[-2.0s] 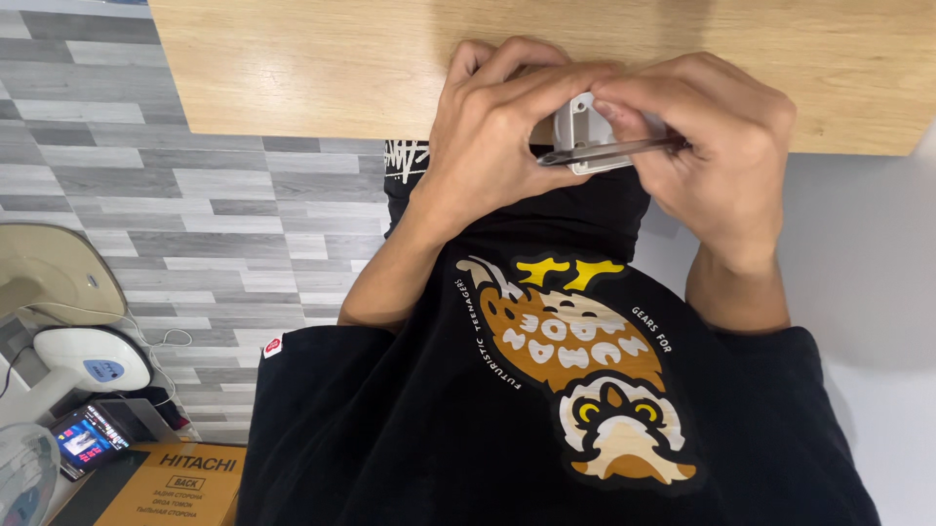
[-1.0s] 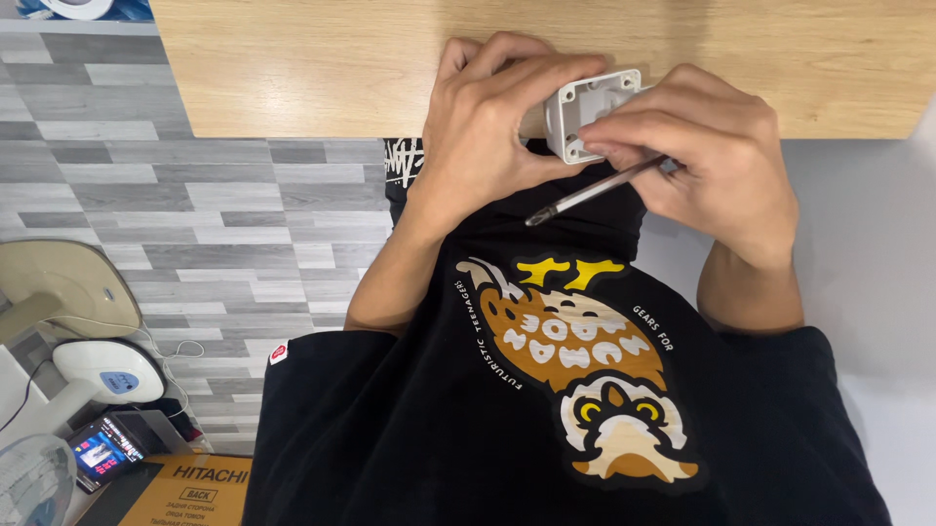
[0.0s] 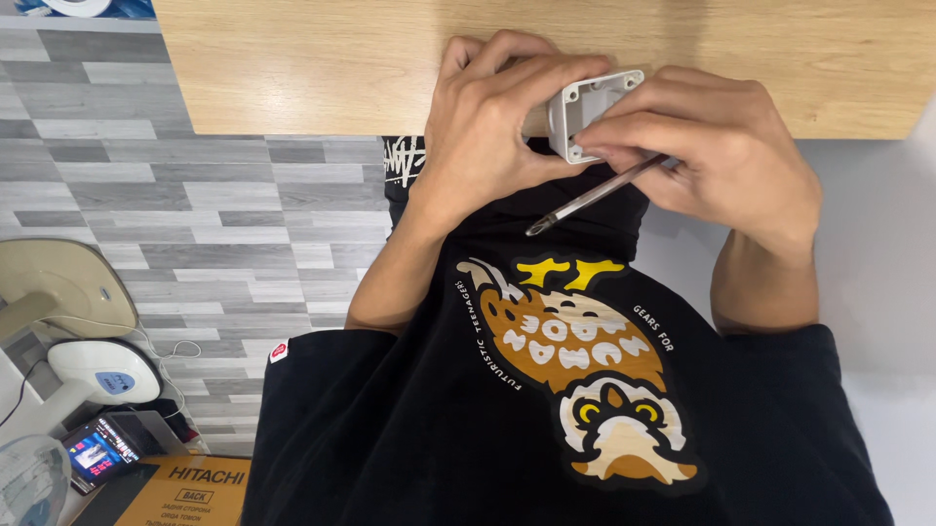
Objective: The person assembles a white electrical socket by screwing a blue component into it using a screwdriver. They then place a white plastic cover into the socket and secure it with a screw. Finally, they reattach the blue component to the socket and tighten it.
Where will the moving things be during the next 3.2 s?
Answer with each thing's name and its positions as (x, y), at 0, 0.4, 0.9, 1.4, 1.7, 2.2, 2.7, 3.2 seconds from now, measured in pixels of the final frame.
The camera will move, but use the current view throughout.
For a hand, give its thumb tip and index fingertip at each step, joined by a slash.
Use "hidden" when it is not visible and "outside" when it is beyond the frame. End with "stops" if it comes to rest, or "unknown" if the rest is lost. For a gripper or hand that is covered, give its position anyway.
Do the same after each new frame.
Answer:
orange-handled screwdriver: (661, 158) (663, 151) (661, 151) (654, 156) (655, 156) (704, 143) (766, 40) (772, 55)
empty white socket housing: (597, 117) (591, 116) (593, 116) (592, 114) (593, 115) (598, 119) (561, 157) (573, 151)
left hand: (617, 149)/(605, 64) (618, 150)/(603, 67) (616, 148)/(606, 66) (612, 144)/(603, 67) (613, 144)/(605, 64) (611, 156)/(605, 70) (562, 204)/(556, 119) (542, 216)/(547, 24)
right hand: (598, 134)/(590, 142) (587, 137)/(588, 134) (591, 140)/(587, 138) (596, 140)/(583, 141) (595, 139)/(584, 141) (629, 117)/(621, 124) (762, 6)/(736, 9) (756, 4)/(730, 14)

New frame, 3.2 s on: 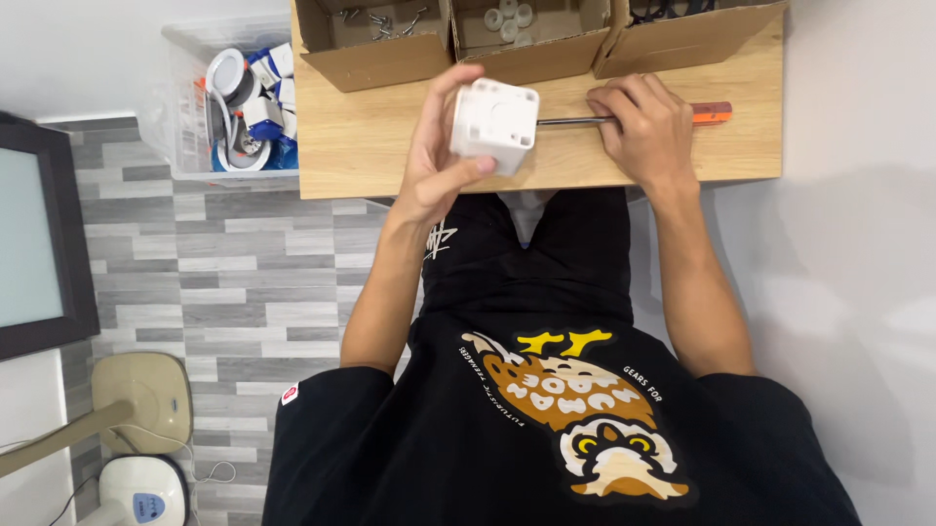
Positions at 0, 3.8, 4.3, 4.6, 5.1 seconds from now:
white socket with blue lid: hidden (257, 126) (288, 149) (480, 140) (520, 145)
round white plastic cap: hidden hidden hidden (488, 132) (529, 134)
left hand: (487, 164)/(471, 73) (271, 112)/(229, 101) (250, 144)/(269, 118) (505, 168)/(501, 114) (539, 159)/(544, 119)
right hand: (610, 95)/(596, 100) (572, 133)/(613, 95) (571, 151)/(597, 128) (527, 195)/(545, 126) (533, 176)/(551, 118)

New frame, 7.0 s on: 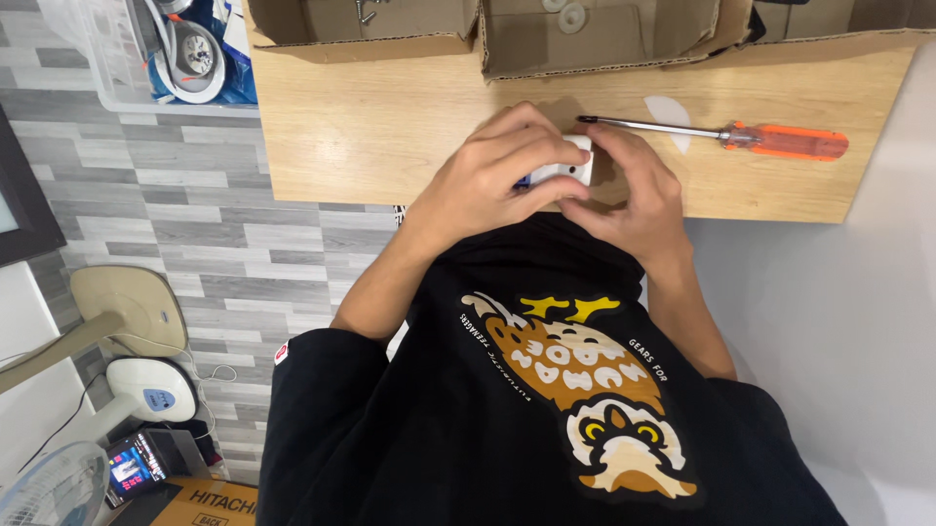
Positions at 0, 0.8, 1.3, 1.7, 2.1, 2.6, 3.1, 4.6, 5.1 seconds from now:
round white plastic cap: (570, 168) (570, 175) (571, 176) (571, 177) (572, 177) (533, 149) (486, 116) hidden (513, 7)
left hand: (589, 191)/(579, 162) (593, 202)/(574, 169) (569, 184)/(588, 167) (572, 197)/(598, 179) (594, 200)/(588, 158) (587, 191)/(591, 171) (482, 128)/(502, 96) (544, 56)/(555, 56) (566, 137)/(583, 128)
right hand: (558, 182)/(592, 133) (555, 187)/(593, 141) (550, 193)/(591, 140) (557, 187)/(596, 143) (556, 186)/(594, 141) (555, 189)/(592, 145) (545, 199)/(591, 141) (545, 202)/(591, 144) (548, 218)/(597, 135)

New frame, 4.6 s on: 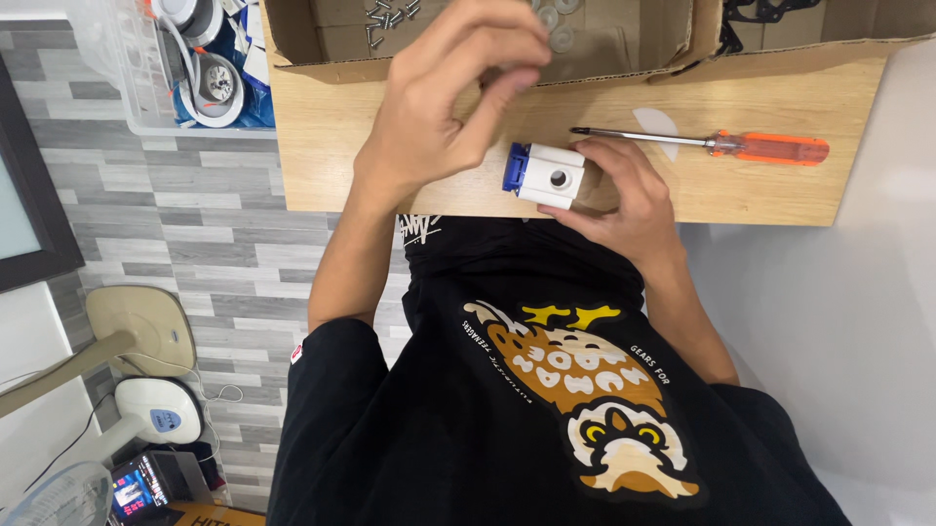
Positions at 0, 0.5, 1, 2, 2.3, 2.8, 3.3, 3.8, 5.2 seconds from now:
orange-handled screwdriver: (702, 142) (702, 142) (700, 141) (698, 218) (693, 215) (684, 216) stops
white socket with blue lid: (546, 174) (550, 174) (531, 169) (531, 162) stops
left hand: (530, 59)/(540, 59) (554, 133)/(569, 126) (483, 194)/(546, 188) (560, 188)/(551, 139) (567, 192)/(550, 141) (564, 194)/(551, 141) (564, 194)/(550, 142) (562, 194)/(549, 141) (544, 186)/(549, 137)
right hand: (542, 205)/(582, 148) (544, 219)/(587, 140) (752, 156)/(771, 127) (781, 230)/(789, 216) (772, 225)/(781, 213) (745, 232)/(759, 213) (759, 212)/(733, 206) (727, 235)/(754, 220) (756, 208)/(734, 203)

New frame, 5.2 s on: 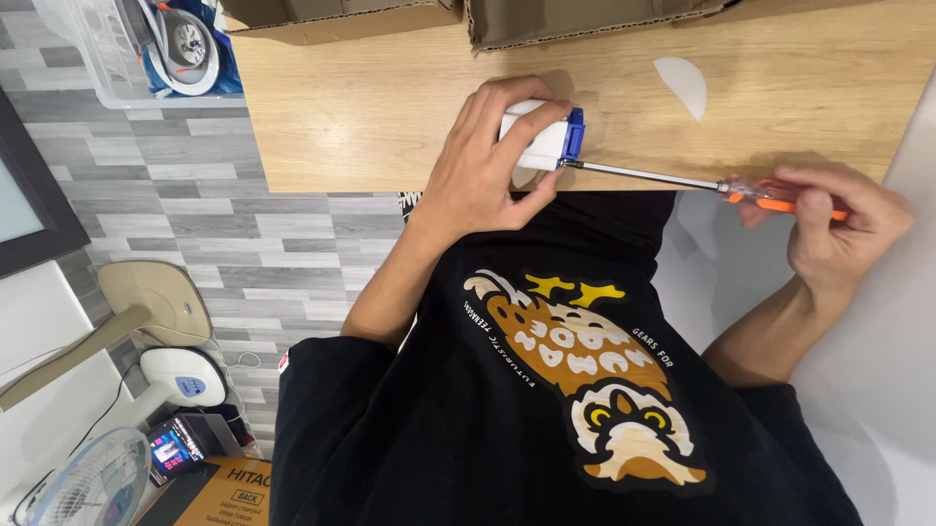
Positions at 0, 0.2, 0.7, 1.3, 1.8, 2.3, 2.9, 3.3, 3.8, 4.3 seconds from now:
orange-handled screwdriver: (715, 187) (718, 189) (718, 188) (720, 185) (717, 184) (723, 186) (724, 187) (734, 191) (760, 175) (771, 165)
small metal screw: (563, 162) (564, 162) (565, 162) (568, 159) (568, 161) (569, 163) (569, 162) (572, 167) (434, 23) hidden
left hand: (559, 164)/(565, 108) (558, 163)/(566, 108) (564, 163)/(567, 108) (565, 159)/(564, 104) (563, 163)/(564, 105) (563, 164)/(564, 105) (565, 161)/(563, 108) (578, 167)/(572, 123) (426, 32)/(420, 26) (585, 176)/(553, 114)
right hand: (804, 180)/(776, 171) (776, 202)/(788, 186) (781, 187)/(780, 174) (789, 184)/(784, 174) (750, 232)/(792, 164) (771, 209)/(809, 210) (769, 205)/(792, 209) (784, 215)/(807, 221) (826, 207)/(862, 189) (885, 205)/(883, 173)

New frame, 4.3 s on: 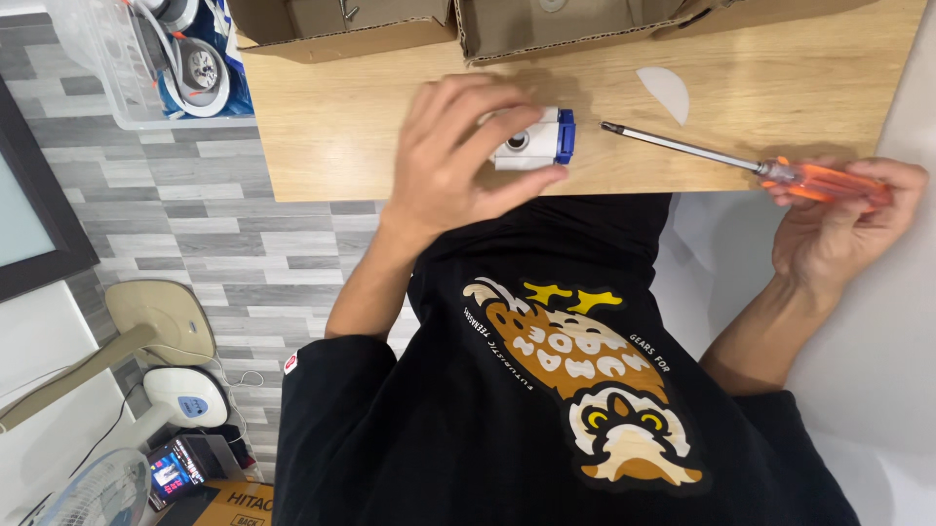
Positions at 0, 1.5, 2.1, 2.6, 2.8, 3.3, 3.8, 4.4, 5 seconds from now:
orange-handled screwdriver: (752, 167) (717, 176) (716, 176) (712, 180) (706, 185) (704, 181) (702, 187) (703, 187) (702, 177)
left hand: (568, 174)/(535, 115) (579, 172)/(565, 126) (578, 168)/(567, 126) (576, 163)/(566, 124) (575, 165)/(566, 124) (576, 163)/(568, 125) (578, 163)/(570, 127) (582, 174)/(574, 133) (576, 180)/(576, 140)
right hand: (860, 200)/(859, 171) (826, 182)/(827, 174) (825, 176)/(824, 171) (812, 169)/(804, 179) (812, 174)/(802, 201) (763, 202)/(799, 191) (771, 199)/(778, 188) (767, 203)/(785, 188) (767, 191)/(772, 183)

